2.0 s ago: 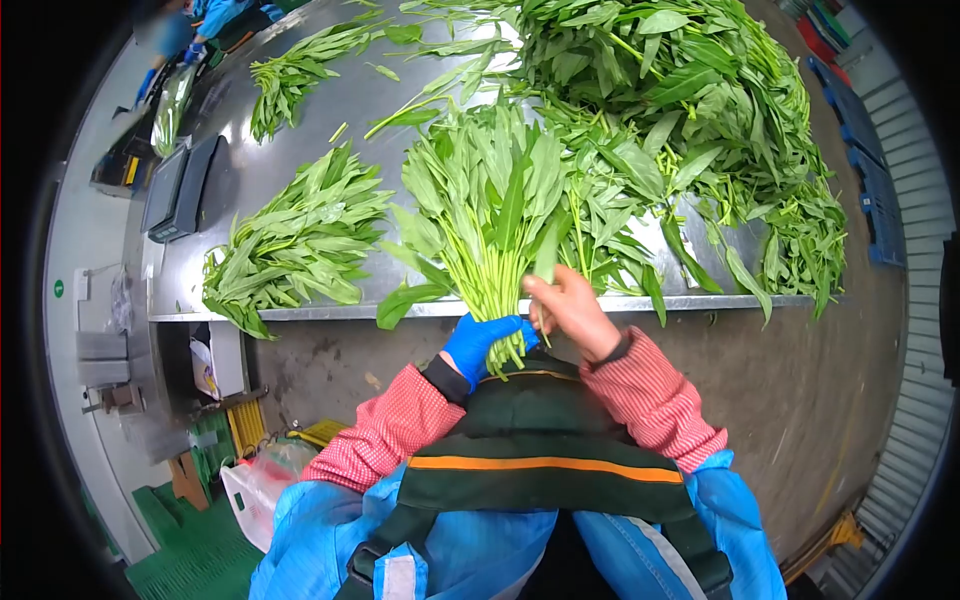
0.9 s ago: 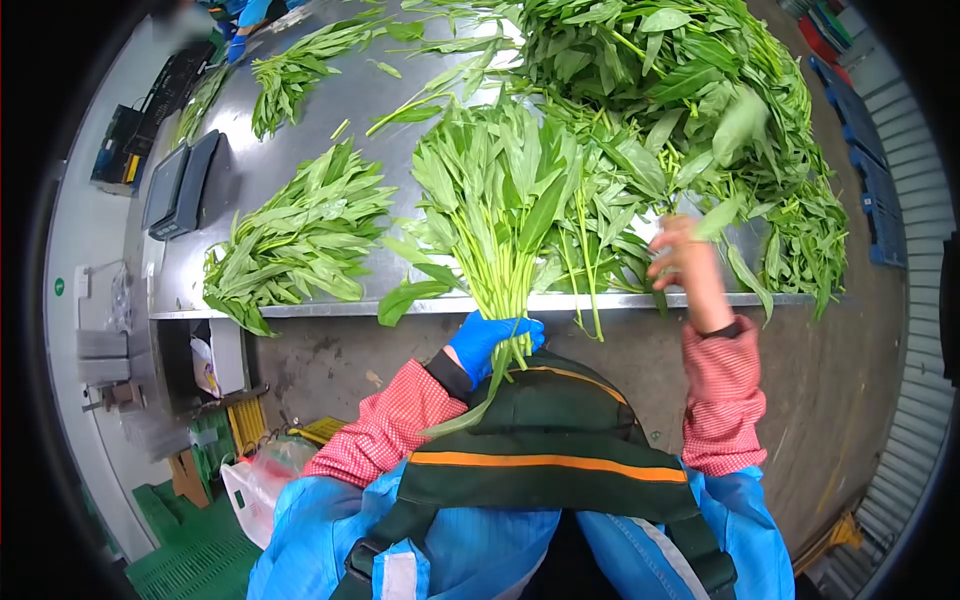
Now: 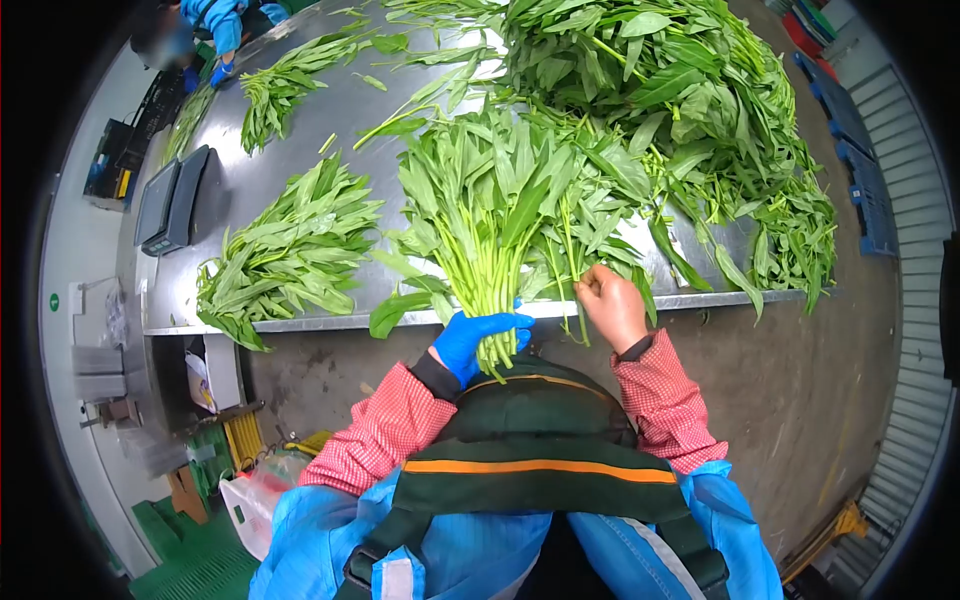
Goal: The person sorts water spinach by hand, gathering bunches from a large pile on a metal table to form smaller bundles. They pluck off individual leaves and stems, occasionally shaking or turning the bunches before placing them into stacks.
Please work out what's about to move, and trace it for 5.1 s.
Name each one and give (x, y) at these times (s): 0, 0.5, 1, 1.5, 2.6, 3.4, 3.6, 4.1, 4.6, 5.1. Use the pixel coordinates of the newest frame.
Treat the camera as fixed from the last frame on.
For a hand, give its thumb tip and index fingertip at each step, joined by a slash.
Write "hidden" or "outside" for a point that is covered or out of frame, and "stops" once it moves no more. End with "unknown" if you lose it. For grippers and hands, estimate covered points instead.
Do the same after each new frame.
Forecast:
bunch of water spinach: (480, 232) (481, 233) (478, 224) (458, 222) (453, 216) (370, 213) (326, 192) (217, 81) (280, 113) (273, 87)
single water spinach stem: (571, 258) (535, 263) hidden hidden hidden hidden hidden hidden hidden hidden
single water spinach stem: (554, 267) (552, 264) (551, 262) (545, 239) (505, 243) hidden hidden hidden hidden hidden
left hand: (511, 321)/(517, 306) (518, 322)/(526, 305) (505, 308)/(513, 292) (495, 313)/(499, 293) (476, 323)/(480, 304) (278, 256)/(282, 220) (247, 251)/(238, 220) (188, 171)/(187, 159) (238, 177)/(240, 174) (253, 161)/(243, 133)
right hand: (577, 282)/(590, 285) (534, 297)/(541, 294) (554, 297)/(573, 292) (546, 280)/(553, 278) (495, 287)/(499, 293) (436, 180)/(425, 173) (384, 128)/(376, 121) (361, 178)/(361, 185) (356, 191)/(356, 200) (435, 124)/(443, 124)

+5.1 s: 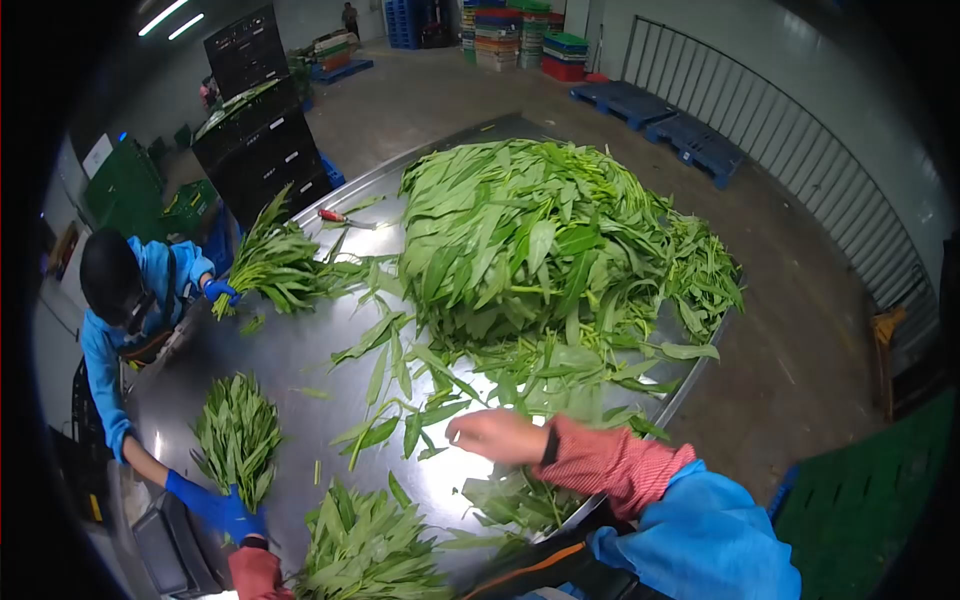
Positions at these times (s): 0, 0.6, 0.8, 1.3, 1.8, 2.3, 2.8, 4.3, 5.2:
bunch of water spinach: (238, 442) (271, 405) (271, 405) hidden hidden hidden hidden hidden hidden
bunch of water spinach: hidden (536, 176) (540, 183) (520, 161) (515, 210) (490, 162) (497, 218) (475, 437) (542, 445)
left hand: (258, 512)/(230, 489) (548, 457)/(540, 451) (574, 438)/(566, 436) (578, 433)/(567, 424) (580, 431)/(568, 424) (577, 440)/(564, 433) (582, 436)/(572, 424) (557, 463)/(565, 428) (559, 418)/(546, 402)
right hand: (455, 446)/(454, 438) (602, 195)/(587, 165) (599, 199)/(586, 175) (592, 163)/(582, 150) (590, 198)/(587, 177) (585, 189)/(580, 177) (593, 197)/(579, 167) (571, 477)/(568, 490) (649, 381)/(644, 366)

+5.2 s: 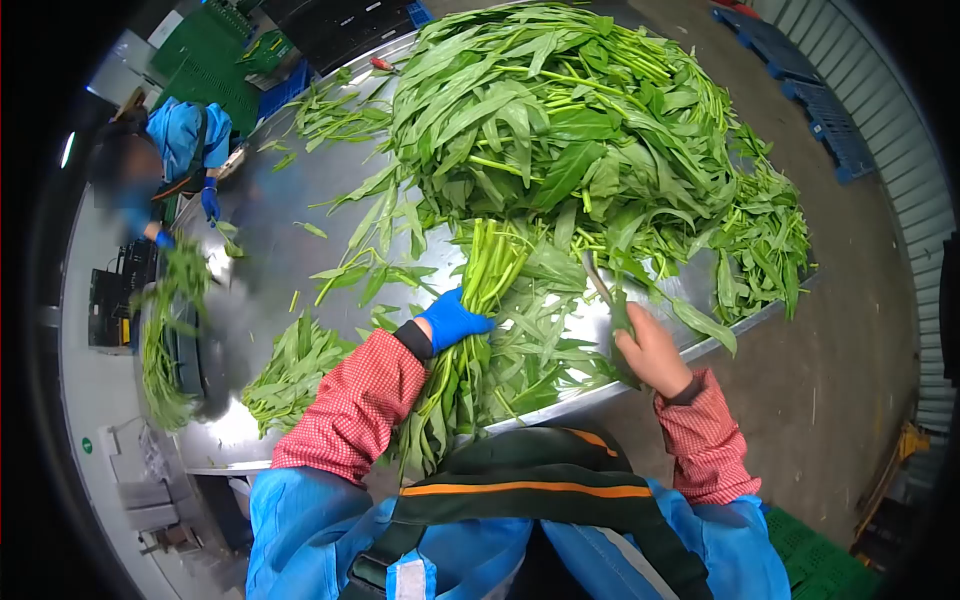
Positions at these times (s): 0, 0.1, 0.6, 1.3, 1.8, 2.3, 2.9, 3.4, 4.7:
bunch of water spinach: (465, 345) (466, 343) (473, 349) (444, 305) (425, 289) (386, 316) (384, 326) (389, 350) (357, 370)
small knife with white handle: (606, 294) (577, 301) (523, 301) (554, 324) (580, 343) (580, 343) (580, 343) (580, 343) hidden
left hand: (492, 324)/(494, 302) (498, 324)/(499, 305) (510, 328)/(512, 313) (422, 181)/(436, 174) (472, 360)/(404, 295) (383, 351)/(344, 302) (348, 354)/(338, 303) (372, 379)/(352, 329) (372, 448)/(379, 405)
right hand: (616, 333)/(620, 313) (593, 342)/(595, 309) (547, 310)/(547, 303) (433, 330)/(439, 246) (422, 316)/(414, 279) (534, 236)/(513, 245) (507, 231)/(513, 220) (534, 227)/(530, 216) (500, 211)/(494, 223)

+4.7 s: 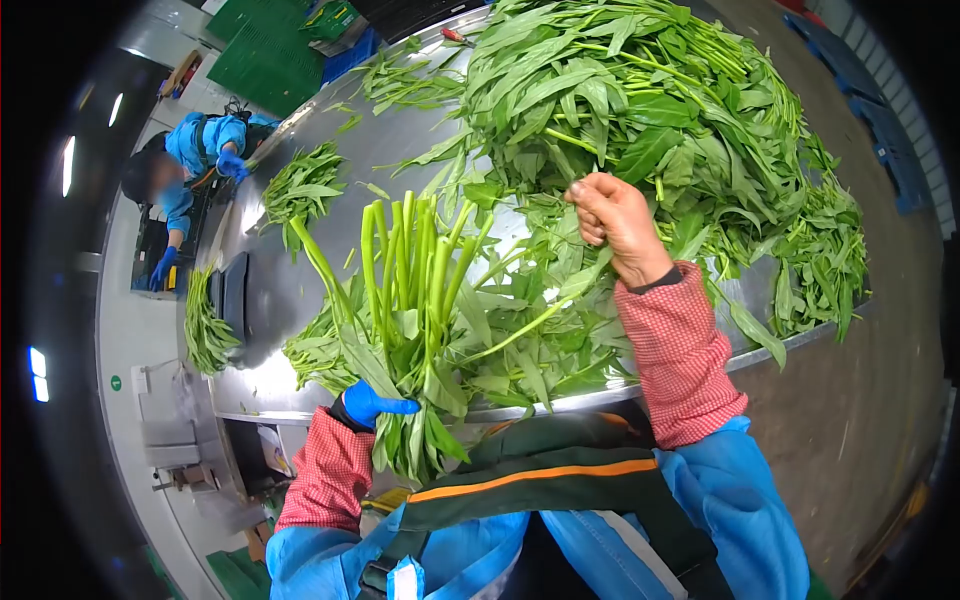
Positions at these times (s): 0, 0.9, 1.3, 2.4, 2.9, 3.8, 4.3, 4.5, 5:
bunch of water spinach: (408, 330) (465, 341) (377, 319) (426, 317) (414, 301) (429, 298) (442, 307) (444, 309) (376, 309)
left hand: (412, 411)/(425, 368) (447, 401)/(449, 358) (393, 374)/(396, 337) (425, 376)/(418, 334) (407, 350)/(387, 305) (430, 353)/(410, 305) (435, 366)/(422, 317) (440, 369)/(427, 316) (387, 353)/(388, 311)
right hand: (575, 185)/(567, 196) (537, 228)/(528, 224) (583, 309)/(594, 272) (569, 226)/(568, 251) (626, 201)/(605, 219) (499, 283)/(505, 268) (498, 278)/(509, 262) (513, 259)/(511, 266) (582, 332)/(575, 292)

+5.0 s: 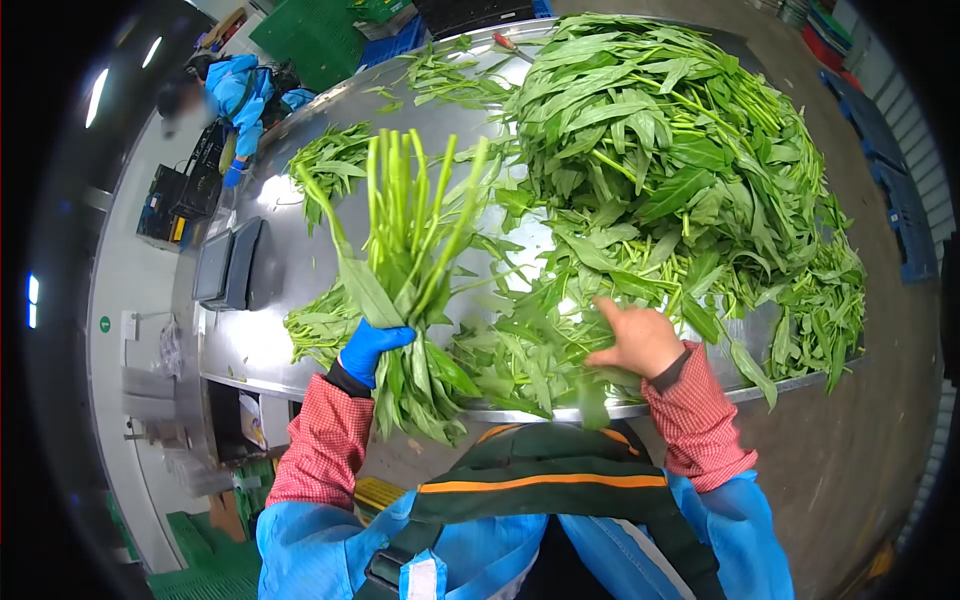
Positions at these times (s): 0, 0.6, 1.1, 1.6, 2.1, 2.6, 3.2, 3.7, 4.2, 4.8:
bunch of water spinach: (402, 292) (501, 316) (560, 317) (540, 311) (471, 283) (493, 305) (489, 300) (473, 308) (469, 304) (472, 318)
left hand: (407, 337)/(412, 297) (502, 370)/(507, 342) (527, 372)/(541, 330) (489, 366)/(475, 298) (428, 336)/(465, 339) (497, 386)/(509, 363) (462, 362)/(475, 364) (461, 365)/(483, 361) (489, 379)/(503, 367) (377, 366)/(367, 331)
right hand: (597, 347)/(595, 308) (541, 288)/(524, 267) (689, 253)/(635, 220) (563, 222)/(561, 204) (452, 381)/(429, 373) (496, 368)/(501, 370) (513, 349)/(513, 342) (484, 363)/(500, 375) (492, 375)/(503, 375) (508, 303)/(491, 301)

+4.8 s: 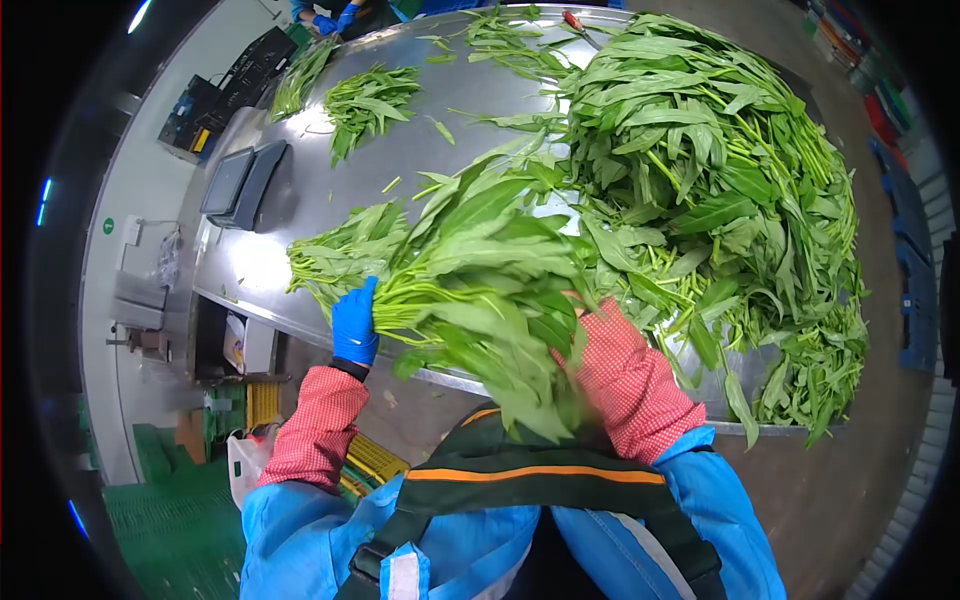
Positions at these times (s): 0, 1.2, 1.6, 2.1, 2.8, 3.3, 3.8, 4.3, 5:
bunch of water spinach: (480, 285) (370, 117) (357, 166) stops
bunch of water spinach: hidden hidden hidden (728, 60) (755, 78) (715, 80) (728, 79) (723, 75) (711, 69)
left hand: (373, 313)/(371, 276) (288, 155)/(290, 144) (299, 207)/(299, 186) (399, 240)/(401, 215) (571, 340)/(569, 324) (573, 336)/(568, 322) (577, 338)/(574, 321) (581, 332)/(583, 311) (748, 100)/(752, 118)
right hand: (523, 279)/(506, 272) (412, 244)/(407, 249) (364, 242)/(376, 204) (596, 177)/(603, 176) (821, 138)/(828, 141) (791, 134)/(804, 113) (805, 135)/(814, 119) (799, 138)/(812, 128) (780, 129)/(788, 111)

